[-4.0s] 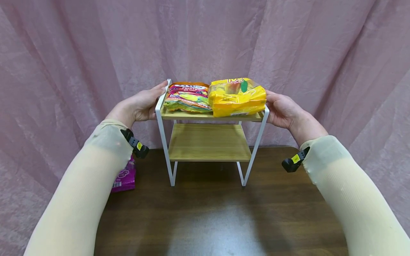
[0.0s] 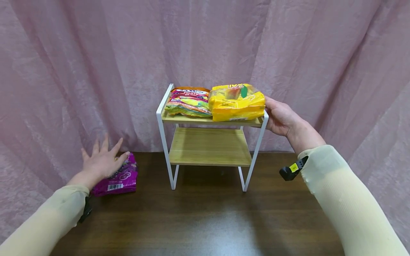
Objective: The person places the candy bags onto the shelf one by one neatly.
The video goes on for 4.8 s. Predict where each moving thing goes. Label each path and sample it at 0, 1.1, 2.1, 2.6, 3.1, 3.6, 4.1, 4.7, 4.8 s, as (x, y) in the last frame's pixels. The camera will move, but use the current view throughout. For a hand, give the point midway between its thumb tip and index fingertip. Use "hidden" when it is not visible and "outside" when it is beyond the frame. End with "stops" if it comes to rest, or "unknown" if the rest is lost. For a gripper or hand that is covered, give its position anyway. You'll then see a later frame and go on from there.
magenta blackcurrant candy bag: (120, 176) (118, 172) (119, 174) (123, 177) (129, 178) (134, 178) stops
left hand: (125, 145) (136, 165) (137, 168) (142, 171) (148, 171) (151, 172) (141, 161) (105, 163) (106, 168)

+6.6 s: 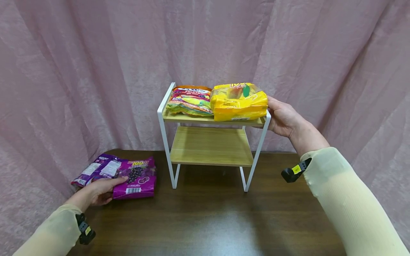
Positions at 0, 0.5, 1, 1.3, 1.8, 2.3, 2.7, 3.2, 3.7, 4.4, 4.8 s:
left hand: (122, 183) (121, 179) (121, 175) (115, 171) (116, 173) (117, 175) (118, 176) (118, 176) (116, 176) (111, 175) (113, 175)

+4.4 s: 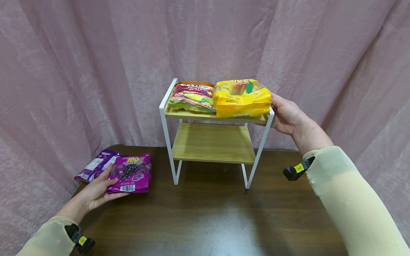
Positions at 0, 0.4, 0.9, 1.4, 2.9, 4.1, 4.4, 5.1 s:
magenta blackcurrant candy bag: (129, 174) (130, 174) (129, 174) (128, 173) (119, 168) (120, 178) (117, 184) (123, 197)
left hand: (114, 171) (115, 171) (115, 174) (113, 173) (102, 167) (98, 177) (95, 182) (97, 192)

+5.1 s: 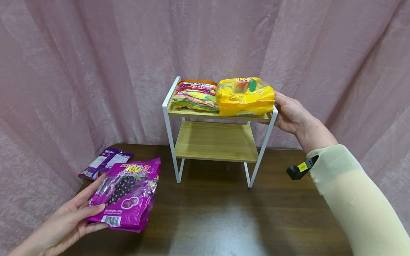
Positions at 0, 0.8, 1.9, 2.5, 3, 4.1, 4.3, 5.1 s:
magenta blackcurrant candy bag: (126, 194) (133, 201) (154, 205) (165, 204) (175, 205) (213, 206) (221, 206) (233, 205)
left hand: (101, 189) (109, 196) (130, 197) (142, 195) (153, 196) (193, 195) (200, 195) (211, 194)

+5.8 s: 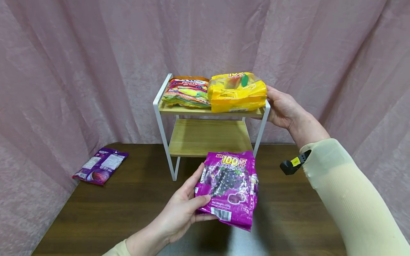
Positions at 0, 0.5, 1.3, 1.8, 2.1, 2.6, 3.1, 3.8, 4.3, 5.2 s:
magenta blackcurrant candy bag: (227, 186) (226, 175) (231, 166) (233, 161) (234, 157) (234, 160) (234, 161) (234, 161) (234, 162) (233, 158)
left hand: (205, 178) (205, 170) (209, 159) (212, 154) (212, 152) (214, 154) (213, 158) (225, 172) (224, 174) (224, 171)

